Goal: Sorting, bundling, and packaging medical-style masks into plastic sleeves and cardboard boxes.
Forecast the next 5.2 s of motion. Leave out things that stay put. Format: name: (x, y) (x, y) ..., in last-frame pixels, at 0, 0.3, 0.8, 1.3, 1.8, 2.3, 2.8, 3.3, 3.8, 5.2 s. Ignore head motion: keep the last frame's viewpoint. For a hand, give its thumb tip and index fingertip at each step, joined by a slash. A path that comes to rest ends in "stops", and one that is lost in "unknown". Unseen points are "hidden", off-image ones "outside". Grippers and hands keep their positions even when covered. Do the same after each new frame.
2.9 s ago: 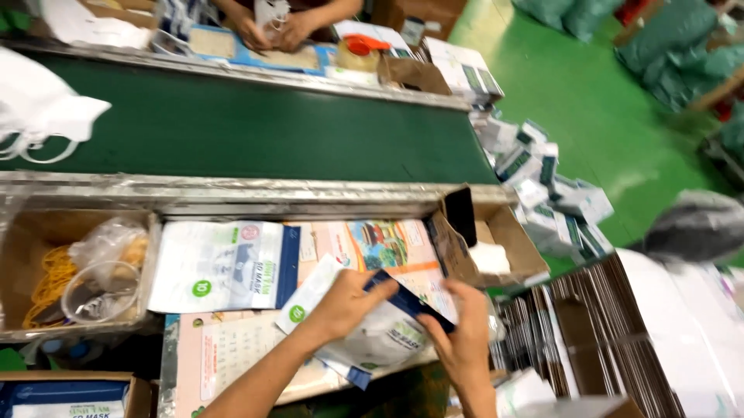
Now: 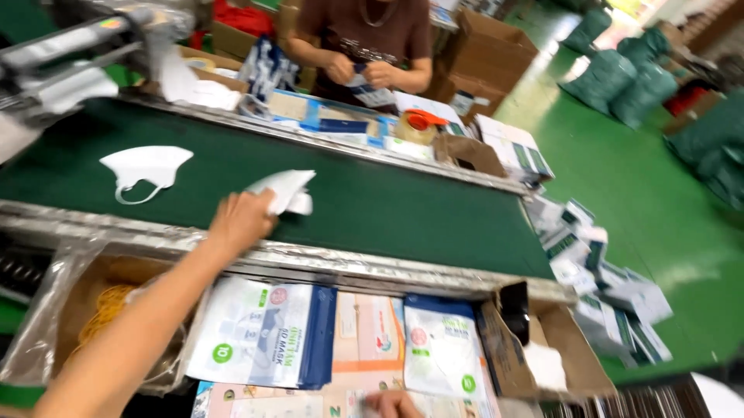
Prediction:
white and blue mask pouch: (265, 333) (265, 333) (265, 333) (265, 333) (265, 333) (249, 345) (361, 413) outside outside (424, 367)
bundle of white masks: (282, 192) (389, 384) outside outside outside outside outside hidden hidden hidden
bundle of white masks: (145, 168) (145, 168) (145, 168) (145, 168) (145, 168) (145, 168) (145, 168) (145, 168) (145, 168) (318, 214)
left hand: (272, 214)/(268, 202) (364, 379)/(371, 352) outside/(393, 410) outside/(377, 417) (355, 389)/(357, 363) (319, 342)/(300, 324) (355, 378)/(361, 365) outside outside (298, 245)/(301, 225)
right hand: (384, 397)/(382, 397) (409, 380)/(423, 328) outside/(460, 410) outside outside outside/(387, 402) (382, 411)/(404, 378) outside outside (423, 388)/(443, 363)

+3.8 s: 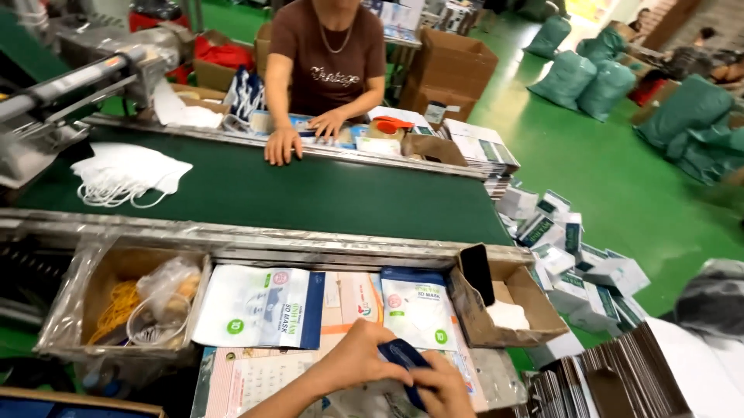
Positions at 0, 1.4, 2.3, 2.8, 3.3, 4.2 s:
white and blue mask pouch: (387, 381) (399, 309) stops
white and blue mask pouch: (258, 307) (258, 307) (258, 307) (258, 307) (258, 307) (332, 342)
bundle of white masks: (130, 172) (300, 197) (408, 346) (360, 394) (366, 404) (383, 351)
left hand: (406, 382)/(404, 362) (286, 227)/(287, 210) outside/(390, 370) (354, 403)/(357, 364) (353, 409)/(371, 395) (325, 328)/(331, 313)
right hand: (411, 385)/(404, 371) (401, 330)/(416, 307) (418, 367)/(435, 352) (363, 405)/(376, 366) (349, 400)/(354, 357) (361, 353)/(379, 329)

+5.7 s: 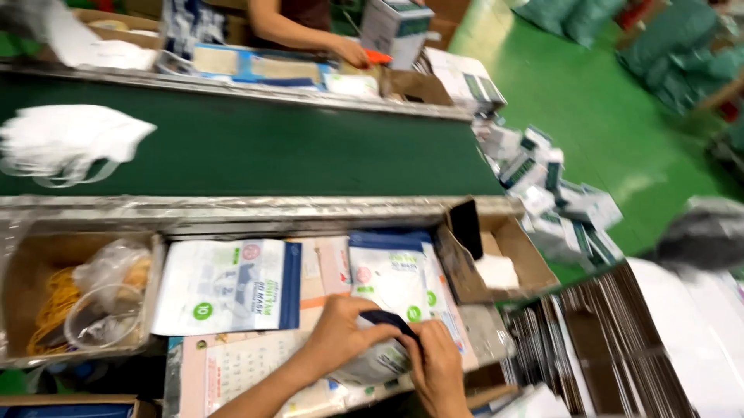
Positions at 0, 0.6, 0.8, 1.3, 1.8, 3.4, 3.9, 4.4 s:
white and blue mask pouch: (378, 351) (370, 272) (381, 271) stops
white and blue mask pouch: (227, 286) (227, 286) (227, 286) (227, 286) (227, 286) (258, 274) (297, 310) (343, 352)
bundle of white masks: (72, 142) (72, 142) (72, 142) (257, 183) (451, 346) (450, 347) hidden hidden
left hand: (391, 326)/(391, 320) (346, 218)/(342, 222) (300, 176)/(260, 117) (280, 212)/(285, 188) (311, 312)/(321, 294) (295, 309)/(295, 301) unknown
right hand: (404, 335)/(409, 330) (378, 299)/(432, 259) (392, 286)/(428, 257) (375, 298)/(404, 261) (435, 323)/(444, 307) (352, 357)/(360, 333) unknown

